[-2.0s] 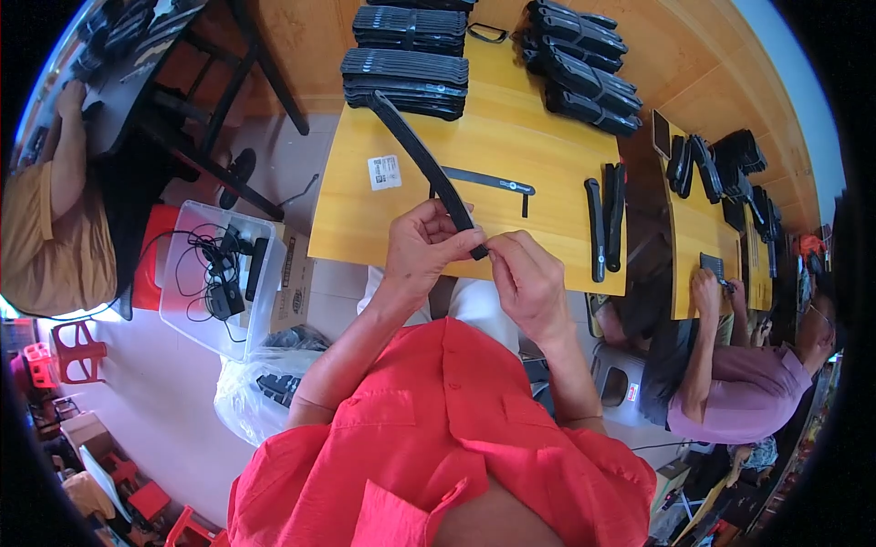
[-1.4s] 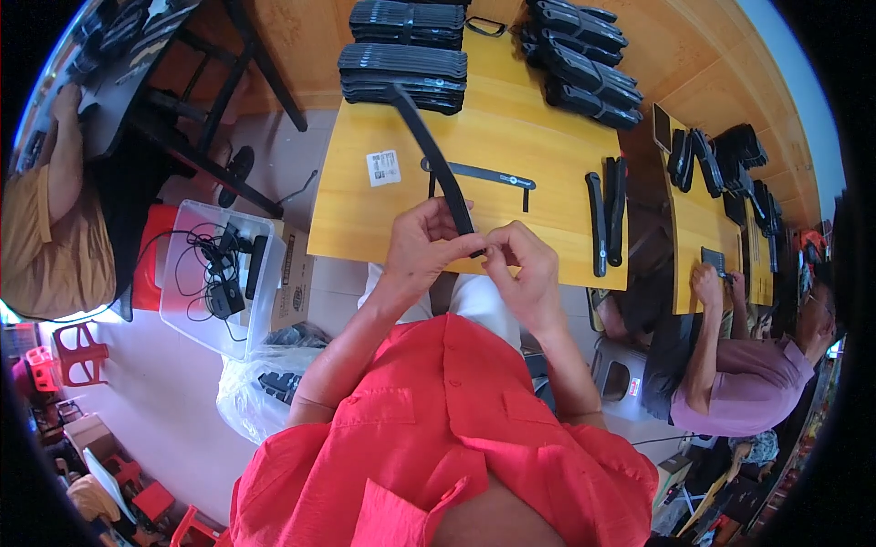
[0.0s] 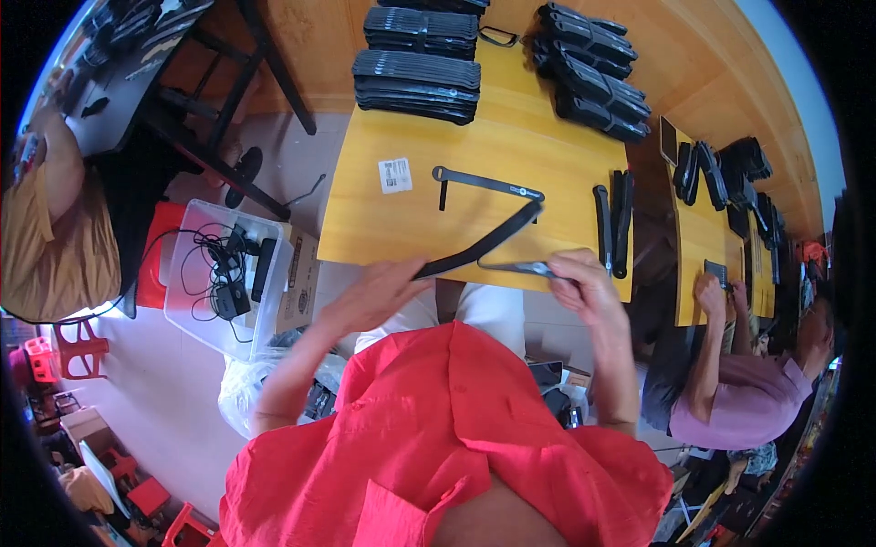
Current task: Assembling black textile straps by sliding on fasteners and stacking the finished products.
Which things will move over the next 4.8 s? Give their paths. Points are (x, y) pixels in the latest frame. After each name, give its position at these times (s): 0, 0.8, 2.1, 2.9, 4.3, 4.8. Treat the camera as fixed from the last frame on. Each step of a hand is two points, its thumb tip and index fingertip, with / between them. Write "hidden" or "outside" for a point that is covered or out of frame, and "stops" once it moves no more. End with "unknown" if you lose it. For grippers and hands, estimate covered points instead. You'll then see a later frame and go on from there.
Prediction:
small stack of black straps: (474, 253) (342, 193) (364, 196) stops
black strap with white logo: (520, 268) (543, 304) (488, 216) (487, 193) stops
left hand: (424, 280)/(417, 266) (331, 225)/(342, 234) (432, 206)/(433, 209) (433, 181)/(429, 176) stops
right hand: (554, 259)/(567, 288) (614, 308)/(615, 308) (544, 228)/(541, 231) (540, 204)/(541, 203) stops

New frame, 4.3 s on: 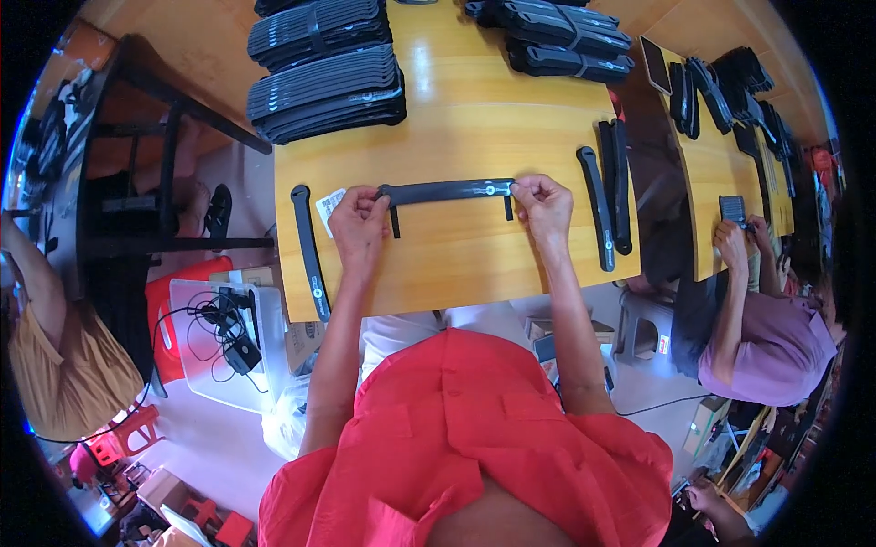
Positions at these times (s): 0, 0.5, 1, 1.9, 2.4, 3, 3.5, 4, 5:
small stack of black straps: (308, 253) (308, 253) (308, 253) (308, 253) (308, 253) (308, 244) (286, 267) (367, 254) (378, 267)
left hand: (385, 197)/(379, 193) (385, 197)/(379, 194) (385, 197)/(379, 195) (372, 192)/(361, 180) (447, 229)/(419, 180) (318, 275)/(299, 274) (295, 298)/(303, 276) (407, 288)/(407, 248) (450, 308)/(414, 257)
right hand: (513, 185)/(517, 185) (513, 185)/(515, 186) (514, 185)/(515, 190) (524, 181)/(520, 179) (482, 209)/(506, 170) (437, 230)/(438, 219) (406, 315)/(400, 301) (470, 317)/(463, 307) (482, 319)/(475, 316)

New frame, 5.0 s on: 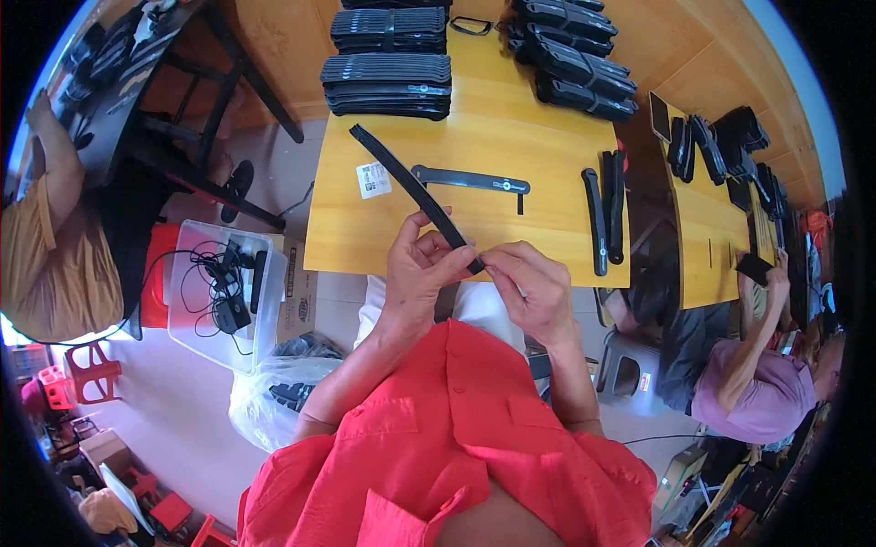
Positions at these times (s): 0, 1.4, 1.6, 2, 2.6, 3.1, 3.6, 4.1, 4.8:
small stack of black straps: (422, 197) (422, 189) (423, 190) (431, 207) (469, 217) (469, 290) (359, 248) (360, 205) (362, 202)
black strap with white logo: hidden hidden hidden (461, 264) (505, 252) (539, 243) (616, 115) (611, 231) (482, 270)
left hand: (472, 249)/(445, 210) (462, 253)/(445, 207) (461, 264)/(448, 215) (461, 283)/(459, 243) (458, 277)/(468, 271) (416, 342)/(431, 340) (342, 299)/(359, 303) (359, 241)/(354, 232) (451, 280)/(456, 279)
right hand: (496, 267)/(492, 259) (480, 259)/(480, 255) (471, 268)/(471, 262) (478, 257)/(474, 254) (454, 293)/(471, 273) (578, 207)/(589, 234) (692, 140)/(683, 166) (657, 218)/(649, 212) (536, 262)/(528, 246)

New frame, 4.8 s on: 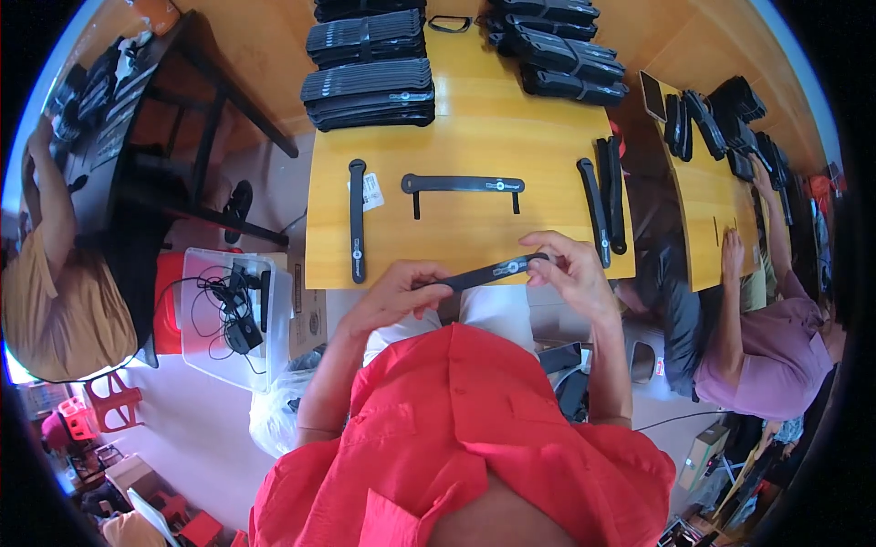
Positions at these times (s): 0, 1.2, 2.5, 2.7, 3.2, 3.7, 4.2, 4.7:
black strap with white logo: (479, 276) (464, 189) stops
left hand: (449, 289)/(454, 287) (408, 190)/(402, 188) (406, 190)/(402, 190) (406, 190)/(402, 191) (407, 188)/(403, 188) (407, 188)/(402, 189) (406, 188)/(399, 189) (406, 185)/(397, 183)
right hand: (533, 263)/(524, 247) (523, 188)/(522, 189) stops

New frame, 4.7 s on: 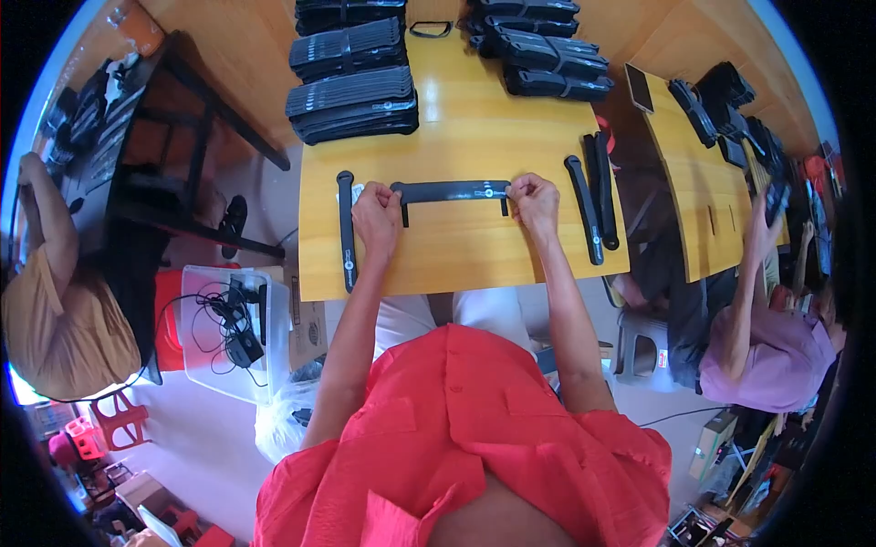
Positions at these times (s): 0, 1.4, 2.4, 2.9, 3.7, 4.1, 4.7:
small stack of black straps: (346, 231) (348, 218) (400, 212) (390, 206) (389, 209) (393, 198) (406, 190)
left hand: (395, 194)/(386, 193) (300, 294)/(312, 287) (447, 257)/(449, 244) (446, 253)/(445, 240) (445, 252)/(442, 240) (454, 258)/(447, 229) (465, 269)/(457, 231)
right hand: (509, 187)/(512, 189) (353, 274)/(353, 238) (477, 280)/(473, 269) (474, 276)/(469, 267) (474, 270)/(464, 262) (473, 260)/(470, 257) (478, 262)/(474, 260)

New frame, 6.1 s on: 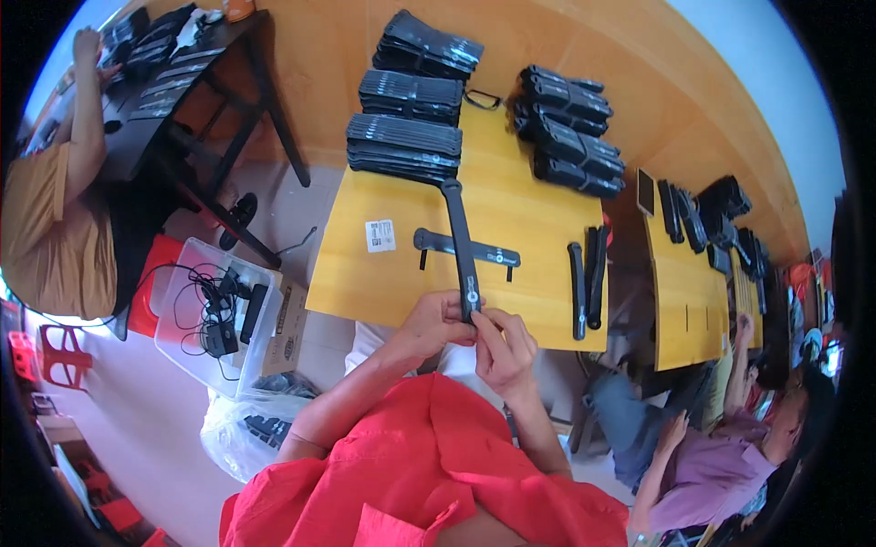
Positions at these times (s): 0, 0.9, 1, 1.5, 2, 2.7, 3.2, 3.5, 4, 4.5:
small stack of black straps: (463, 246) (508, 304) (513, 315) (456, 362) (353, 263) stops
black strap with white logo: hidden (532, 308) (536, 313) (657, 258) (612, 308) (466, 350) (454, 300) (463, 274) (464, 259) (463, 260)
left hand: (472, 327)/(483, 302) (488, 336)/(488, 357) (493, 343)/(490, 366) (420, 383)/(412, 403) (347, 302)/(344, 297) (461, 365)/(467, 358) (410, 298)/(413, 300) (415, 265)/(418, 262) (415, 244)/(414, 241) (413, 247)/(412, 243)
right hand: (484, 329)/(478, 314) (563, 291)/(557, 289) (571, 285)/(571, 280) (703, 257)/(706, 256) (677, 265)/(674, 254) (508, 349)/(501, 328) (512, 302)/(511, 297) (518, 278)/(516, 276) (516, 265)/(517, 266) (516, 265)/(516, 266)

